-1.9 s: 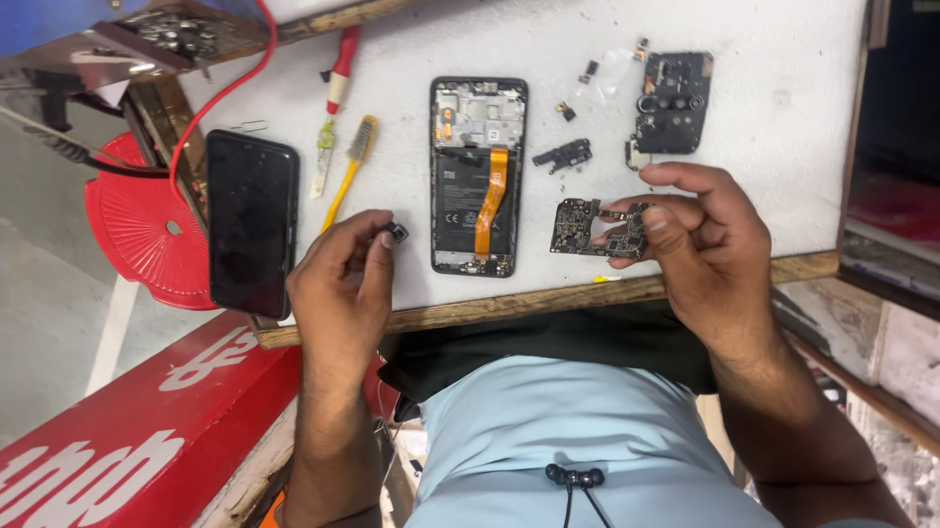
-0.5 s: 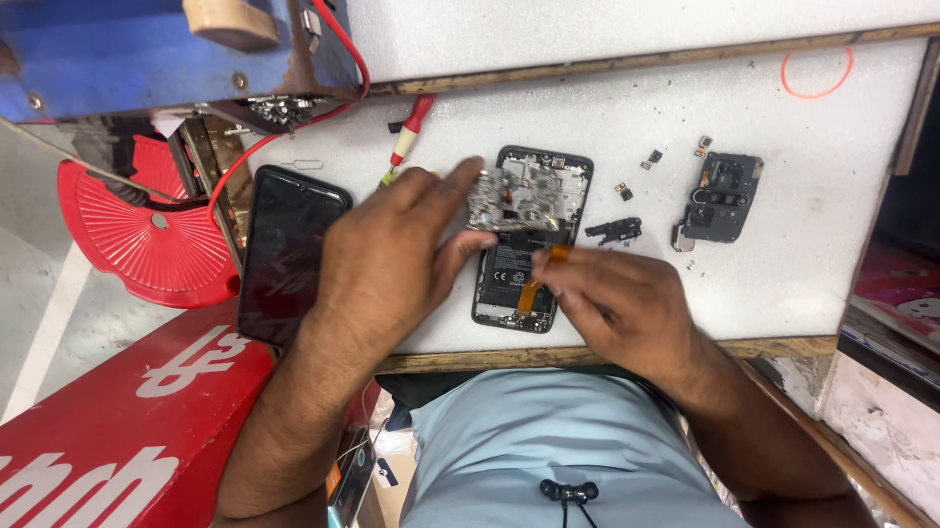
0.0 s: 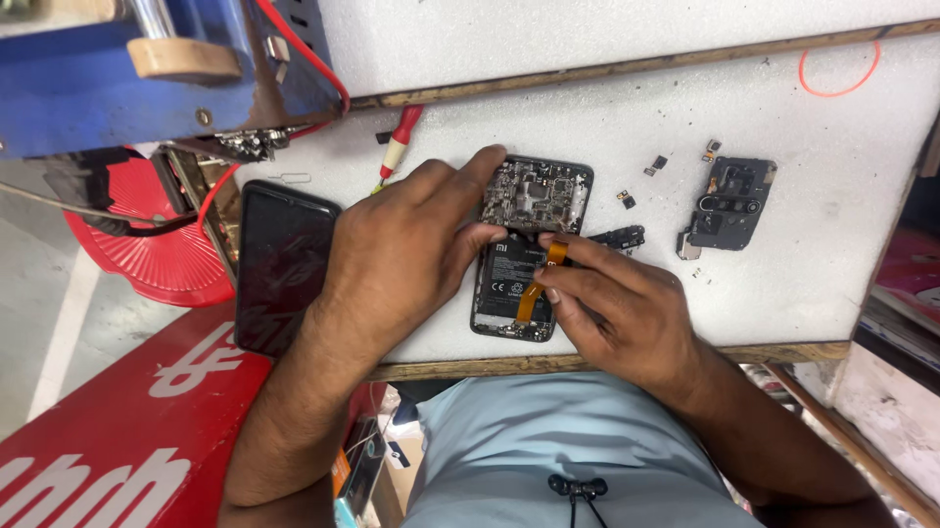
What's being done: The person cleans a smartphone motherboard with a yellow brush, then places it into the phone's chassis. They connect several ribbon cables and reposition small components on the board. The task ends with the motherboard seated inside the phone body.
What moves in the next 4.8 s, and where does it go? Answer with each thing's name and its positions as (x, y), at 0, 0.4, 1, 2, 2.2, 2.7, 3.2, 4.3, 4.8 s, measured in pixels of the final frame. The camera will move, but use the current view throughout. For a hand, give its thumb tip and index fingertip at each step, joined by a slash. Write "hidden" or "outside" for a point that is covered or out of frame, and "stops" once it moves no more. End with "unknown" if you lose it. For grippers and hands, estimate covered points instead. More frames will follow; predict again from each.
phone motherboard: (532, 197) (484, 215) (511, 205) (539, 196) (540, 198) (537, 195) (541, 197) (550, 199) (548, 192)
left hand: (501, 245)/(492, 156) (426, 253)/(500, 217) (494, 249)/(472, 164) (511, 236)/(531, 194) (511, 238)/(530, 193) (504, 240)/(527, 191) (508, 240)/(536, 193) (534, 238)/(560, 188) (528, 220)/(564, 172)
right hand: (548, 288)/(545, 270) (537, 307)/(532, 277) (533, 296)/(523, 249) (539, 294)/(525, 256) (541, 294)/(526, 256) (539, 293)/(524, 256) (540, 295)/(526, 255) (541, 295)/(528, 260) (549, 281)/(550, 237)

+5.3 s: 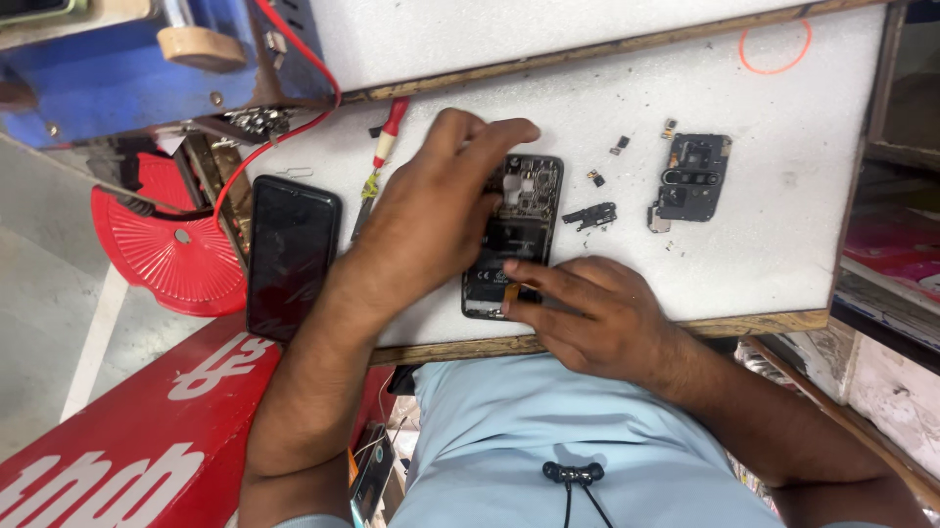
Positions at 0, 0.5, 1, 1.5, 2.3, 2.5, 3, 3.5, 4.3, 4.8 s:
phone motherboard: (526, 188) (546, 271) (559, 281) (570, 273) (561, 283) (564, 282) (559, 284) stops
open phone chassis with battery: (511, 238) (545, 320) (562, 331) (571, 323) (561, 333) stops
larger camera module: hidden hidden (428, 275) (435, 274) (546, 294) (548, 292) hidden hidden hidden hidden
left hand: (485, 205)/(528, 126) (520, 287)/(508, 191) (535, 307)/(535, 246) (434, 292)/(427, 259) (545, 320)/(540, 273) (551, 323)/(541, 275) (533, 317)/(535, 292) (540, 319)/(536, 276) (492, 306)/(501, 281) (507, 312)/(513, 280)
right hand: (541, 313)/(519, 299) (583, 285)/(566, 282) (589, 297)/(573, 292) (592, 294)/(576, 286) (578, 301)/(565, 294) (580, 302)/(566, 294) (576, 303)/(564, 294) (576, 302)/(564, 295) (580, 305)/(569, 303) (580, 304)/(571, 299)

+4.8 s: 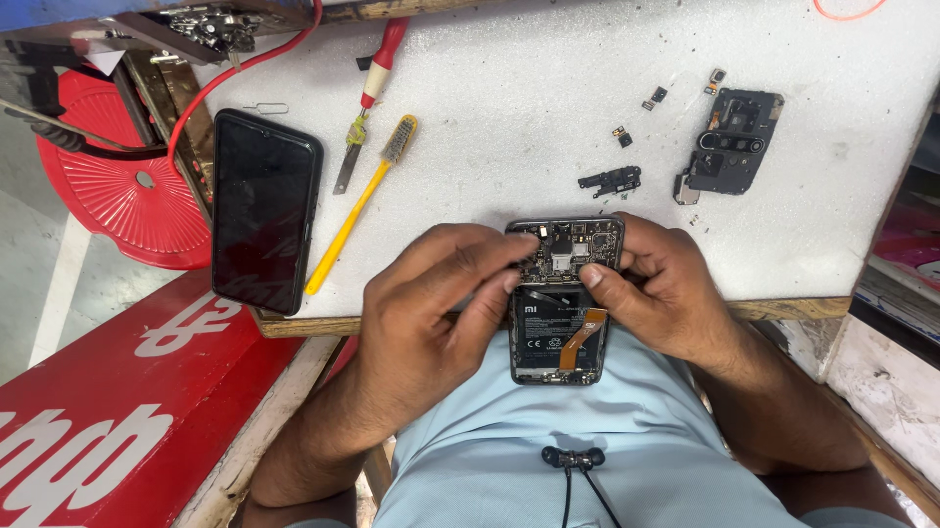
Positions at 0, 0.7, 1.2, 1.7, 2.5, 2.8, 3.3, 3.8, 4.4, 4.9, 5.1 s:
phone motherboard: (564, 251) (578, 247) (572, 247) (572, 251) (570, 255) (569, 255) (585, 265) (588, 261) stops
left hand: (512, 279)/(522, 243) (555, 261)/(576, 216) (565, 280)/(563, 232) (569, 278)/(565, 230) (558, 265)/(555, 234) (551, 260)/(544, 197) (563, 274)/(569, 220) (567, 267)/(572, 213) (570, 270)/(573, 228) (575, 262)/(580, 238) (576, 262)/(578, 237)

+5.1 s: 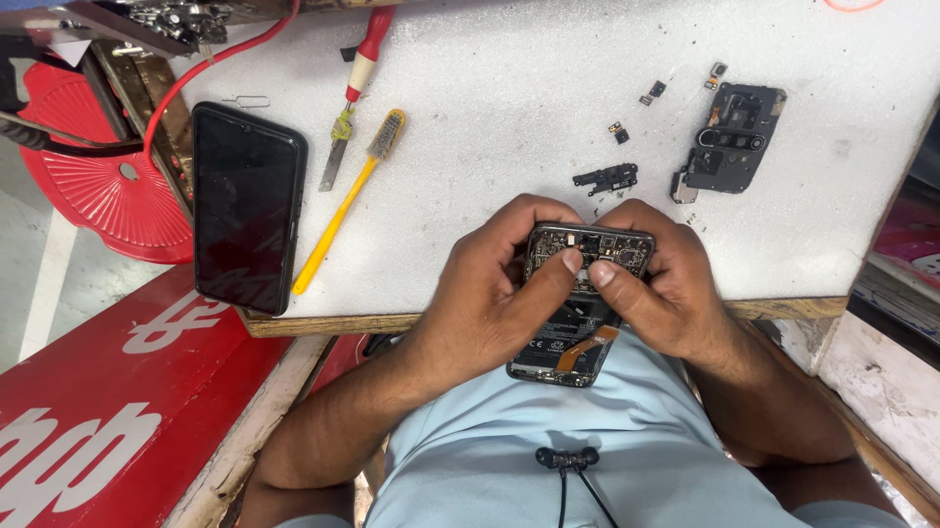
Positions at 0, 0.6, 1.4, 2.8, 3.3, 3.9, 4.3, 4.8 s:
phone motherboard: (589, 257) (587, 256) (646, 269) (611, 240) (601, 241) (582, 245) stops
open phone chassis with battery: (573, 307) (571, 306) (610, 308) (591, 288) (583, 290) stops
left hand: (574, 261)/(576, 235) (569, 253)/(576, 236) (526, 215)/(530, 176) (577, 264)/(566, 183) (579, 260)/(575, 198) (591, 145)/(602, 98) (646, 96)/(666, 56) (665, 123)/(671, 104)
right hand: (596, 265)/(593, 259) (596, 265)/(593, 260) (668, 285)/(647, 274) (616, 264)/(645, 202) (613, 264)/(637, 205) (607, 269)/(605, 202) (615, 268)/(610, 190) (623, 264)/(621, 186)

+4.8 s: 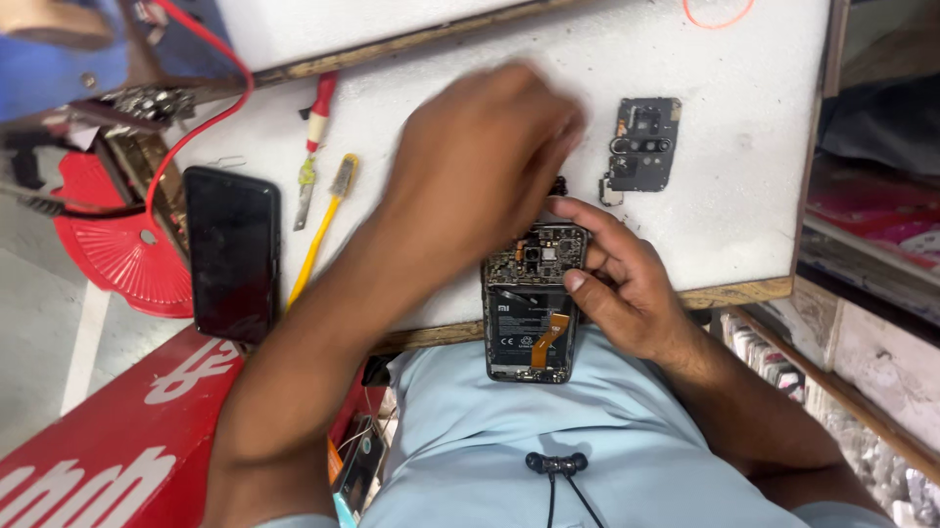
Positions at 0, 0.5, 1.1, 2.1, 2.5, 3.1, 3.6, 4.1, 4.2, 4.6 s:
phone motherboard: (535, 255) (555, 253) (530, 251) (539, 254) (548, 235) (552, 255) stops
open phone chassis with battery: (532, 304) (534, 303) (525, 302) (531, 303) (517, 279) (545, 309) stops
left hand: (568, 143)/(569, 126) (530, 271)/(545, 234) (518, 256)/(505, 215) (536, 160)/(540, 117) (561, 128)/(565, 95) (497, 252)/(514, 213) (525, 259)/(537, 221) (524, 254)/(533, 219) (521, 264)/(538, 228) (526, 262)/(539, 230)

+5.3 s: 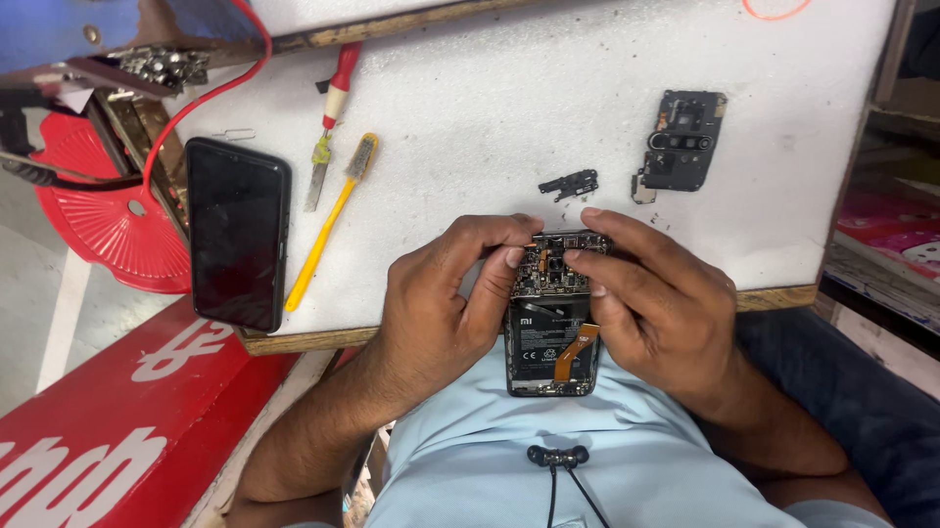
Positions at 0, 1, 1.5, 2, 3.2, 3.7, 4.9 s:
phone motherboard: (557, 265) (546, 267) (570, 259) (575, 259) (580, 261) (584, 263) (575, 256)
thin metal blade: (314, 188) (314, 188) (314, 188) (309, 194) (498, 295) hidden (402, 232)
red and white screwdriver: (339, 87) (339, 87) (339, 87) (357, 97) (357, 105) stops
left hand: (516, 251)/(520, 237) (431, 238)/(425, 204) (334, 215)/(320, 191) (317, 206)/(306, 184) (501, 314)/(500, 280) (506, 315)/(504, 277) (402, 250)/(403, 227)
right hand: (599, 273)/(581, 250) (547, 304)/(573, 235) (567, 294)/(595, 221) (573, 295)/(599, 222) (573, 298)/(609, 224) (575, 301)/(612, 230) (583, 295)/(599, 212)

